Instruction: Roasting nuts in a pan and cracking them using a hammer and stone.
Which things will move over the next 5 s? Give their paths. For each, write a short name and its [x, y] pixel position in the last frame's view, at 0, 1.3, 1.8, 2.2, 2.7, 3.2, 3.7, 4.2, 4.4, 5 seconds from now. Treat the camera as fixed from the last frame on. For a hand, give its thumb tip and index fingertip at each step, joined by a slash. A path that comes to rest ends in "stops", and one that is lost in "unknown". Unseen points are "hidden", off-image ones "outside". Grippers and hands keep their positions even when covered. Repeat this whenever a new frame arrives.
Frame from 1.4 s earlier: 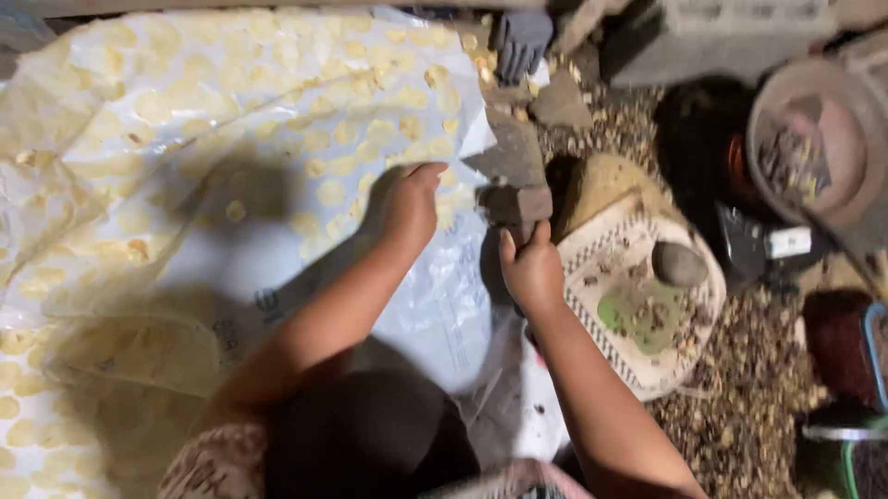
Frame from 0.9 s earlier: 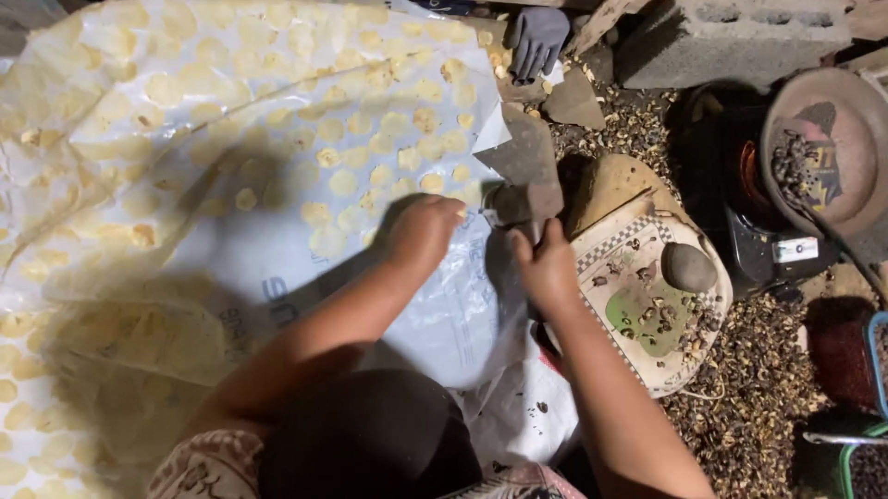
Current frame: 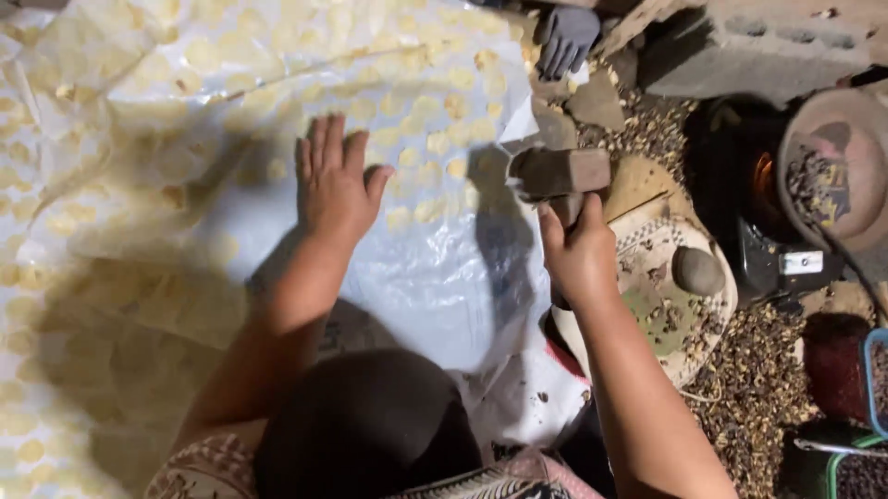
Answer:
wooden-handled hammer: [570, 191] [524, 199] [513, 216] stops
plastic sheet with flattened chips: [291, 229] [229, 216] [336, 170] stops
perforated ladle: [828, 236] [828, 236] [861, 258] [812, 231] [887, 251] [835, 215] [817, 220] stops
left hand: [389, 175]/[365, 140] [283, 212]/[234, 170] [284, 307]/[246, 252] unknown
right hand: [539, 217]/[567, 215] [521, 240]/[547, 218] outside [845, 291]/[826, 278] [886, 305]/outside [863, 293]/[875, 279] [647, 317]/[652, 291] [745, 351]/[752, 346] [713, 335]/[720, 330] [720, 312]/[737, 283]

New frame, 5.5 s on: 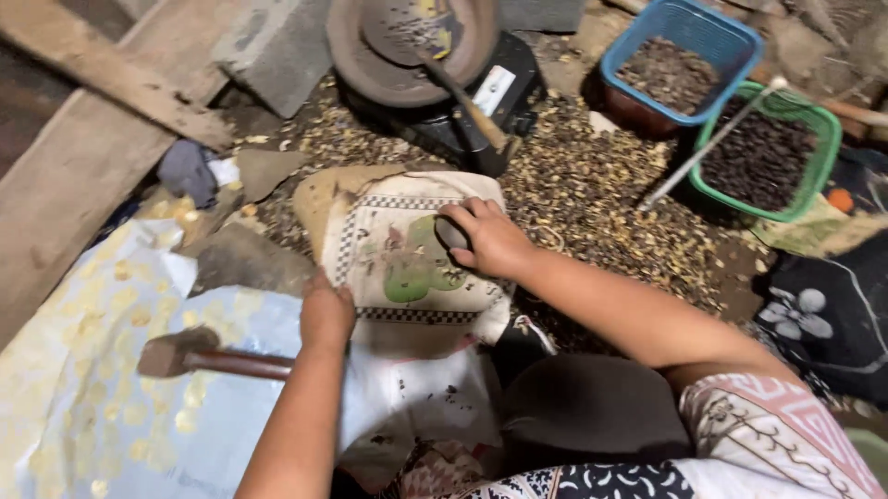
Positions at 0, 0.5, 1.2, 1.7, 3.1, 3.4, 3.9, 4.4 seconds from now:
perforated ladle: [441, 76] [441, 76] [441, 76] [434, 72] [445, 66] [440, 26] [456, 79] [444, 61]
round grey stone: [452, 231] [606, 200] [447, 281] [456, 283] stops
apple-print cloth: [413, 261] [459, 256] [424, 257] stops
handful of dark roasted nuts: hidden hidden hidden hidden [388, 39] [397, 31] [386, 43] [384, 14]
left hand: [345, 286]/[320, 266] [434, 257]/[418, 209] [343, 269]/[324, 242] [409, 292]/[407, 267] [405, 287]/[400, 260] stops
right hand: [457, 254]/[442, 213] [595, 212]/[630, 180] [464, 298]/[441, 279] [472, 111]/[479, 89] [488, 103]/[478, 92] [497, 104]/[482, 68] [508, 101]/[498, 93] [490, 98]/[487, 90]

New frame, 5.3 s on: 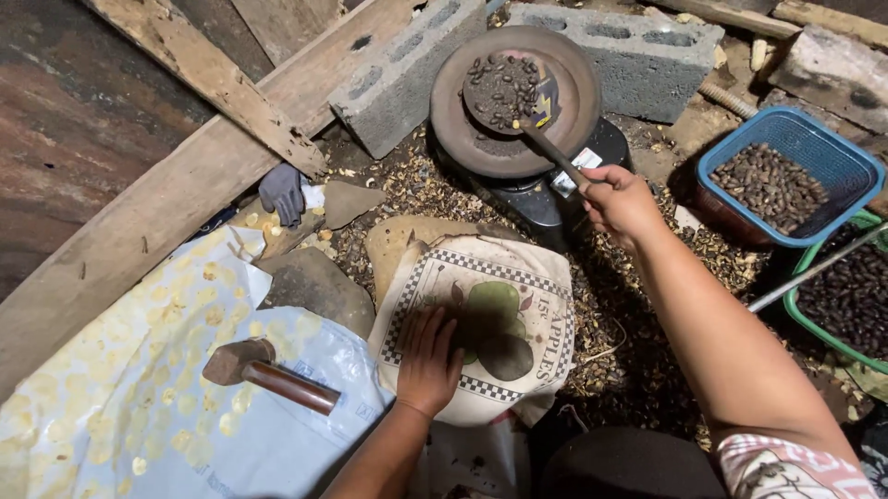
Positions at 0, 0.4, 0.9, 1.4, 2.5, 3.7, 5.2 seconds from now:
perforated ladle: [540, 140] [541, 142] [571, 152] [581, 143] [535, 143] stops
handful of dark roasted nuts: [501, 87] [507, 95] [527, 110] [539, 104] [494, 96] [509, 97] [508, 104]
right hand: [583, 188]/[583, 178] [588, 188]/[585, 180] [618, 192]/[619, 181] [624, 186]/[626, 176] [583, 182]/[579, 176] [592, 181]/[588, 173] [595, 185]/[591, 176]

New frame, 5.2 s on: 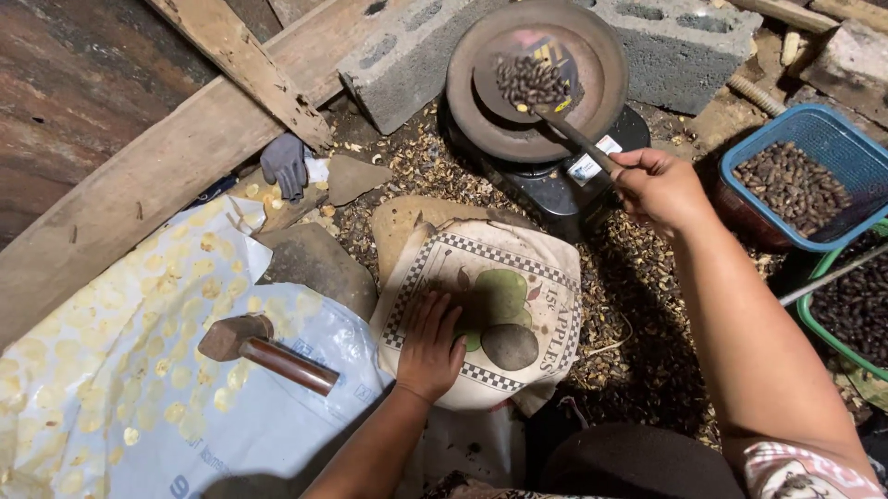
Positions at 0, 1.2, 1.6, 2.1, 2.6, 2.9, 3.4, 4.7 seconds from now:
perforated ladle: [559, 125] [573, 137] stops
round grey stone: [509, 345] [509, 345] [509, 345] [509, 345] [549, 320] [532, 306] [497, 310] [494, 317]
handful of dark roasted nuts: [530, 82] [517, 84] [517, 95] [462, 260] hidden hidden hidden hidden
left hand: [463, 341]/[456, 308] [461, 336]/[451, 302] [459, 334]/[449, 302] [443, 258]/[457, 260] [472, 317]/[471, 301] [467, 326]/[460, 312] [464, 322]/[466, 307] [465, 317]/[459, 307]
right hand: [615, 174]/[611, 164] [500, 90]/[538, 61] [512, 92]/[527, 83] [470, 245]/[465, 235] [547, 323]/[539, 307] [523, 324]/[530, 290] [492, 329]/[493, 296] [483, 326]/[484, 294]

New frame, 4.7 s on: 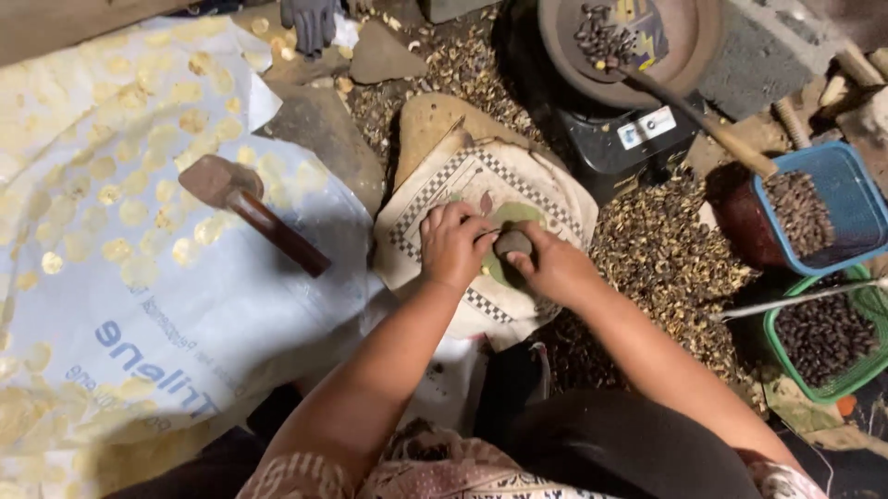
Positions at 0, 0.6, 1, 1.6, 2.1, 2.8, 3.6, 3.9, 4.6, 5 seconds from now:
round grey stone: [513, 245] [507, 215] [498, 216] [489, 223] [485, 221] [492, 211] [498, 218] [478, 225] [491, 213] [482, 205]
left hand: [489, 235]/[487, 224] [468, 233]/[475, 214] [480, 241]/[476, 216] [472, 243]/[469, 221] [463, 240]/[457, 219] [475, 248]/[462, 222] [467, 241]/[460, 221] [455, 240]/[453, 214] [467, 229]/[461, 215] [439, 236]/[443, 220]
right hand: [510, 249]/[519, 218] [504, 228]/[516, 201] [497, 236]/[504, 201] [491, 241]/[498, 211] [487, 244]/[481, 205] [496, 223]/[501, 187] [496, 236]/[505, 210] [475, 235]/[486, 199] [490, 225]/[499, 197] [479, 217]/[489, 186]

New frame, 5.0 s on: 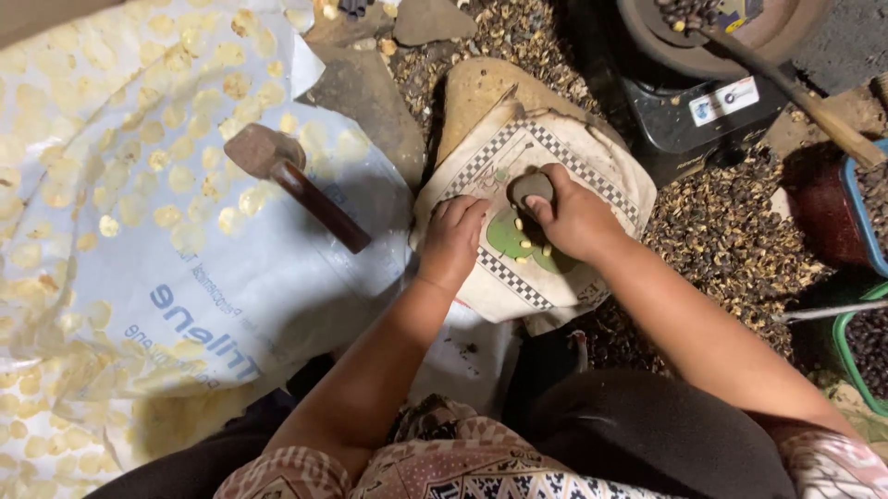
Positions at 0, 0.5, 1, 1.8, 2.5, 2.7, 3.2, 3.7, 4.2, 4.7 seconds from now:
round grey stone: [530, 191] [518, 199] [505, 194] [502, 186] [565, 160] stops
handful of pale shelled kernels: [526, 245] [526, 245] [526, 245] [526, 245] [526, 245] [526, 245] [526, 245] [516, 230] [493, 239] [488, 241]
left hand: [482, 222]/[487, 205] [495, 216]/[490, 195] [470, 216]/[479, 193] [505, 249]/[468, 192] [503, 271]/[469, 206] [503, 270]/[469, 205] [476, 235]/[479, 229] [499, 220]/[508, 210] [479, 216]/[497, 220] [482, 212]/[496, 213]
right hand: [527, 205]/[539, 172] [517, 218]/[525, 181] [507, 209]/[519, 177] [496, 196]/[510, 166] [578, 208]/[561, 179] [553, 239]/[542, 224] [566, 228]/[566, 222] [530, 254]/[534, 243] [518, 233]/[516, 219] [513, 243]/[508, 215]

